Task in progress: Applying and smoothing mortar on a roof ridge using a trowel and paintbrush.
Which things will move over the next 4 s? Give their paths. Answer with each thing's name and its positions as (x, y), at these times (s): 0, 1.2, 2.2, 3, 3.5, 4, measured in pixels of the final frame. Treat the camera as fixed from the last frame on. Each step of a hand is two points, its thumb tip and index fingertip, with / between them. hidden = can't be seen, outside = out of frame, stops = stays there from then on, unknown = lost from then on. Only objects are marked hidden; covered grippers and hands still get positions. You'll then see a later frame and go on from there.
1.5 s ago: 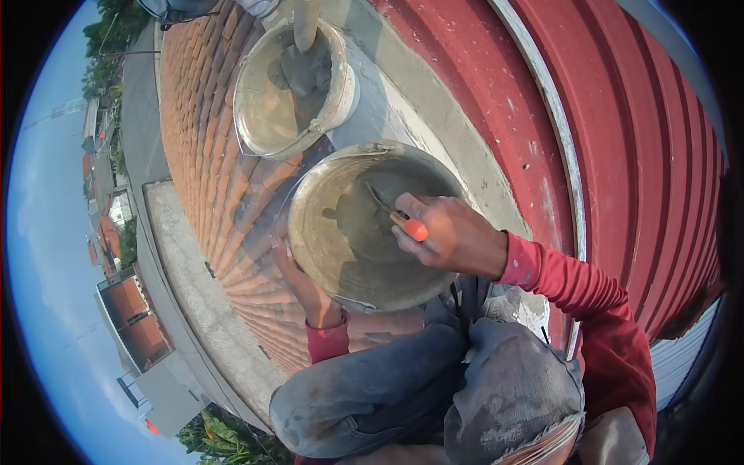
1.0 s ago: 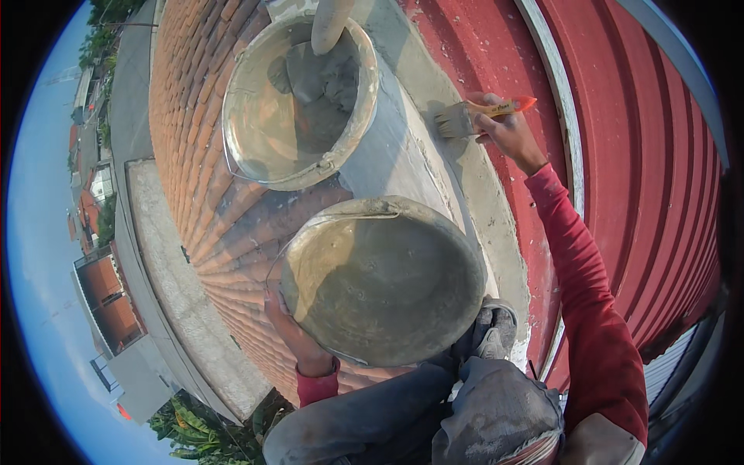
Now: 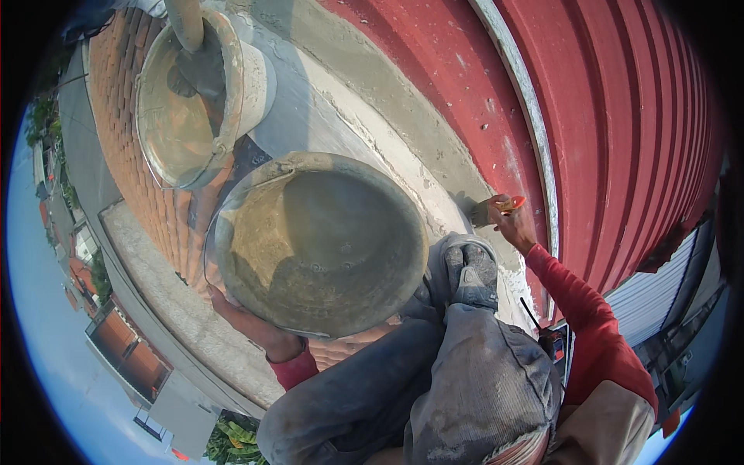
grey-green bucket of thin cement slurry: (321, 245) (315, 238) (323, 255) (307, 227) (367, 247) (530, 218)
paintbrush with orange-tipped handle: (493, 209) (496, 153) hidden (510, 261) (526, 260) (570, 243)
left hand: (211, 295)/(239, 256) (201, 301)/(215, 251) (248, 317)/(227, 288) (205, 298)/(221, 255) (258, 316)/(263, 254) (508, 195)/(490, 148)
right hand: (491, 208)/(489, 206) (491, 154)/(486, 148) outside (509, 255)/(509, 256) (529, 259)/(527, 256) (577, 250)/(576, 239)

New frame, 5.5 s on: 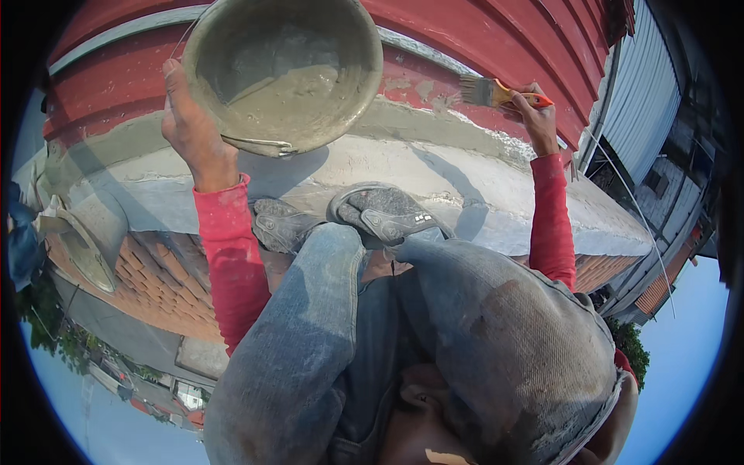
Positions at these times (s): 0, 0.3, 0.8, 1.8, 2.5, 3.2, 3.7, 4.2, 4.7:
grey-green bucket of thin cement slurry: (282, 70) (329, 62) (331, 58) (366, 58) (314, 61) (324, 53) (272, 79) (194, 113) (100, 275)
paintbrush with orange-tipped handle: (502, 95) (398, 21) (476, 74) (558, 161) (433, 63) (365, 44) (528, 143) (240, 61) (386, 91)
left hand: (174, 63)/(197, 53) (203, 37)/(230, 27) (211, 35)/(233, 28) (250, 24)/(268, 19) (194, 56)/(219, 47) (199, 54)/(225, 45) (168, 84)/(193, 72) (117, 170)/(141, 136) (154, 289)/(122, 280)
right hand: (516, 94)/(513, 93) (426, 18)/(424, 14) (527, 125)/(529, 125) (563, 155)/(564, 155) (491, 48)/(472, 48) (397, 37)/(388, 34) (534, 134)/(532, 135) (224, 74)/(223, 67) (384, 76)/(388, 75)

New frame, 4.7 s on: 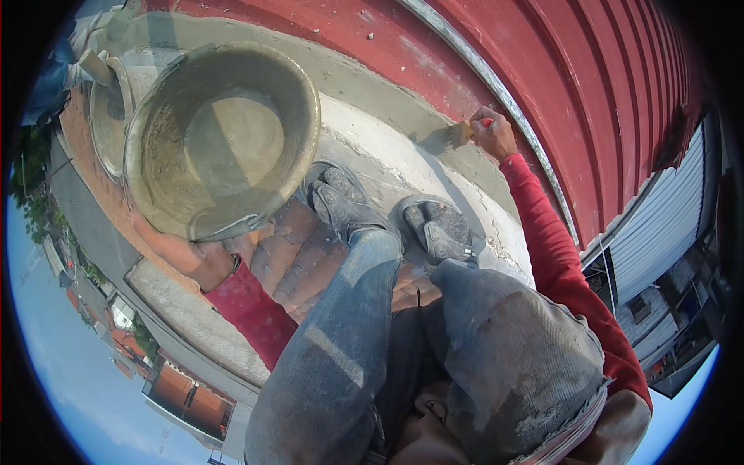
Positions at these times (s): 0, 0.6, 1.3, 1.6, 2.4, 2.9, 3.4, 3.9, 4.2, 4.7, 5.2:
grey-green bucket of thin cement slurry: (222, 142) (222, 155) (181, 199) (177, 178) (70, 200) (109, 85) (108, 95) stops
paintbrush with orange-tipped handle: (467, 130) (240, 145) (345, 32) (190, 136) (101, 70) stops
whitish bucket of thick mortar: (116, 114) (116, 114) (116, 114) (116, 114) (126, 122) (162, 128) (163, 141) (157, 128) (161, 129) (184, 109) (157, 115)
steel trowel with wooden handle: (101, 73) (101, 73) (101, 73) (101, 73) (101, 73) (101, 73) (101, 73) (144, 111) (159, 68) (276, 69) (244, 111)
left hand: (198, 206)/(150, 178) (154, 231)/(166, 189) (147, 272)/(150, 238) (133, 256)/(138, 213) (66, 264)/(67, 248) (91, 147)/(95, 131) (95, 154)/(118, 129) (145, 202)/(163, 167) (102, 151)/(129, 129) (122, 76)/(150, 82) (104, 121)/(133, 113)
right hand: (475, 117)/(476, 118) (233, 145)/(234, 141) (376, 10)/(372, 20) (153, 86)/(167, 78) (136, 72)/(157, 71) (184, 73)/(219, 68) (233, 52)/(245, 53) (142, 95)/(127, 64) (206, 45)/(206, 18) (323, 41)/(317, 24) (302, 119)/(309, 96)

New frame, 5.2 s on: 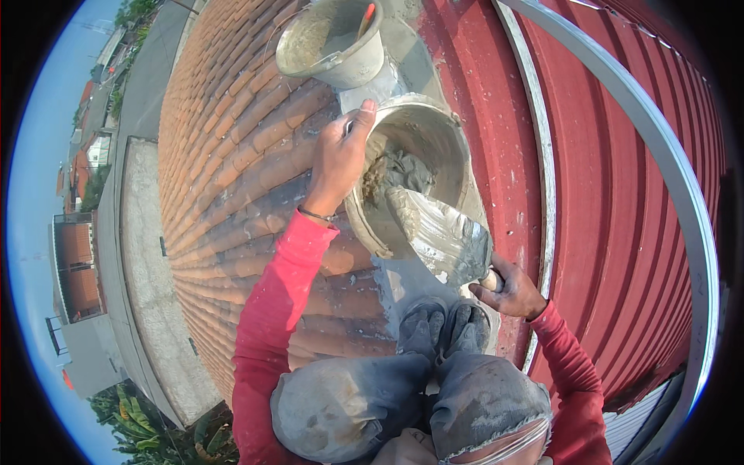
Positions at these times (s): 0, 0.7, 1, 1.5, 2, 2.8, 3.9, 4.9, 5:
whitish bucket of thick mortar: (409, 177) (370, 172) (371, 170) (370, 170) (376, 159) (370, 150) (378, 150) (379, 157) (372, 160)
steel trowel with wooden handle: (448, 242) (411, 36) (424, 56) (409, 38) (420, 33) (424, 57) (431, 48) (434, 67) (459, 84)
left hand: (368, 107)/(374, 126) (277, 158)/(301, 164) (267, 164)/(283, 165) (270, 165)/(282, 165) (287, 151)/(300, 170) (290, 142)/(311, 161) (298, 134)/(322, 150) (309, 127)/(329, 147) (305, 126)/(323, 152)
right hand: (474, 286)/(485, 273) (424, 42)/(425, 49) (442, 61)/(441, 61) (424, 31)/(443, 43) (444, 41)/(448, 48) (452, 53)/(450, 57) (436, 39)/(447, 55) (470, 71)/(460, 67) (492, 96)/(486, 92)

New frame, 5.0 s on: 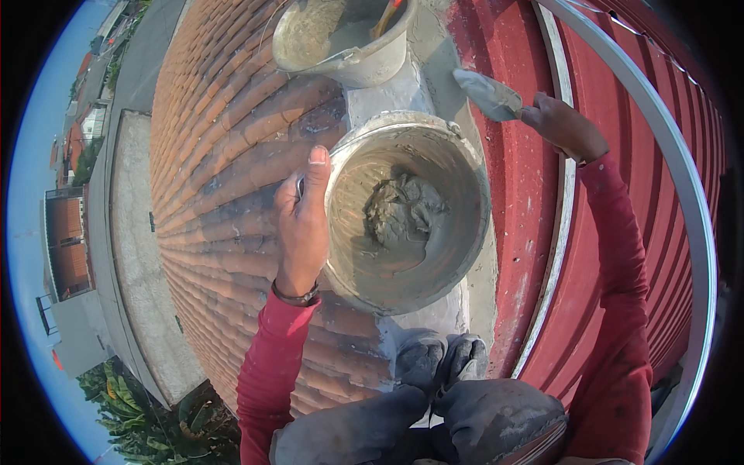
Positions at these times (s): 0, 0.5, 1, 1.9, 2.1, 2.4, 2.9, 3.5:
whitish bucket of thick mortar: (403, 214) (447, 260) (420, 227) (390, 222) (396, 221) (384, 219) (402, 217) (393, 221)
steel trowel with wooden handle: (500, 101) (485, 264) (495, 290) (485, 91) (475, 68) (468, 89) (467, 49) (489, 123)
left hand: (315, 153)/(337, 184) (454, 196)/(439, 193) (341, 165)/(362, 170) (277, 200)/(310, 200) (280, 196)/(311, 200) (273, 198)/(299, 212) (292, 187)/(321, 203) (291, 190)/(322, 208)
right hand: (535, 122)/(528, 116) (527, 266)/(542, 259) (532, 300)/(529, 324) (520, 118)/(526, 109) (508, 84)/(511, 73) (500, 107)/(502, 100) (497, 76)/(499, 67) (510, 149)/(514, 146)

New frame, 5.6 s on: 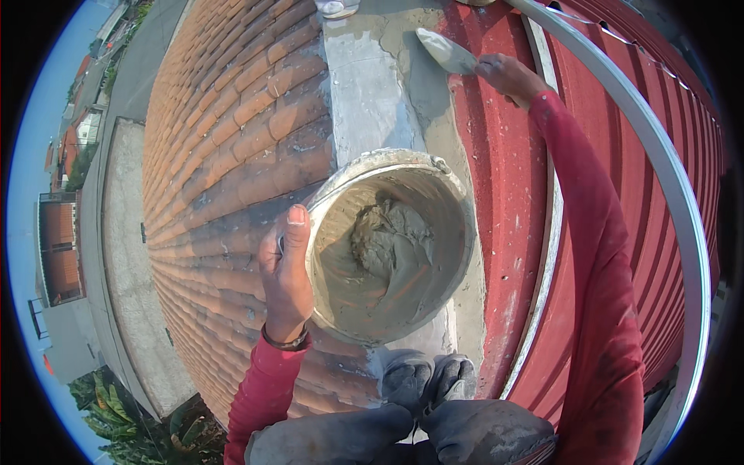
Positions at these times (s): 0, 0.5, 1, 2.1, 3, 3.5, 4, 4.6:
whitish bucket of thick mortar: (387, 248) (373, 248) (378, 249) (380, 249) (421, 289) (415, 287) (374, 248) (367, 254)
steel trowel with wooden handle: (457, 58) (460, 101) (465, 116) (473, 122) (472, 297) (451, 344) (479, 175) (481, 172)
left hand: (286, 214)/(317, 221) (274, 213)/(308, 209) (276, 215)/(310, 209) (275, 222)/(307, 221) (404, 248)/(406, 229) (383, 257)/(389, 229) (257, 227)/(284, 209) (251, 248)/(282, 226)
right hand: (489, 84)/(480, 82) (490, 113)/(487, 104) (489, 151)/(495, 147) (487, 138)/(486, 149) (514, 308)/(525, 303) (471, 341)/(483, 356) (505, 210)/(507, 216) (503, 205)/(511, 195)

